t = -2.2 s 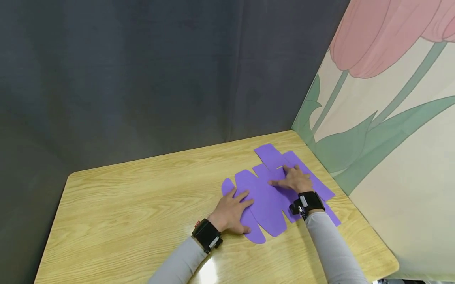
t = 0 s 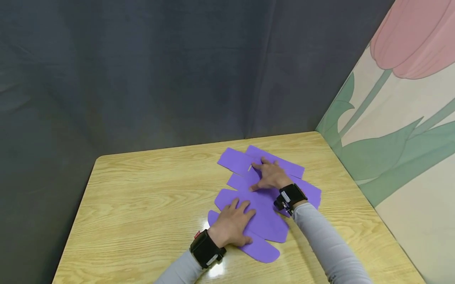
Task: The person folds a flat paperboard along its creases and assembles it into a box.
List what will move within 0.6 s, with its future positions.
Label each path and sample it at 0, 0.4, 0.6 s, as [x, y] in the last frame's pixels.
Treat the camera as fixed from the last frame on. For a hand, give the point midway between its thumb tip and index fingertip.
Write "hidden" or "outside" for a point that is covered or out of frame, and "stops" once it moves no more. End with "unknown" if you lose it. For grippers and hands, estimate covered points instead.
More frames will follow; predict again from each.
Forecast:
right hand: [256, 176] [250, 177] [245, 178]

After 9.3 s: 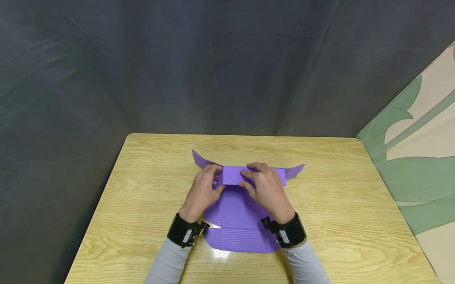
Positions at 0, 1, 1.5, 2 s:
left hand: [228, 179] [227, 182] [220, 183] [219, 181]

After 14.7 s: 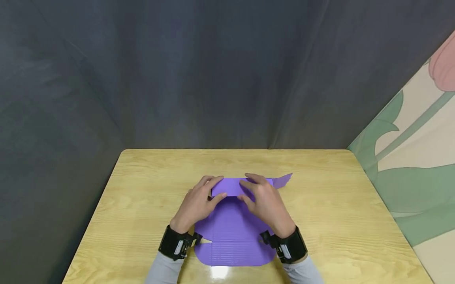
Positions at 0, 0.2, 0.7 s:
right hand: [245, 190] [254, 188] [253, 188]

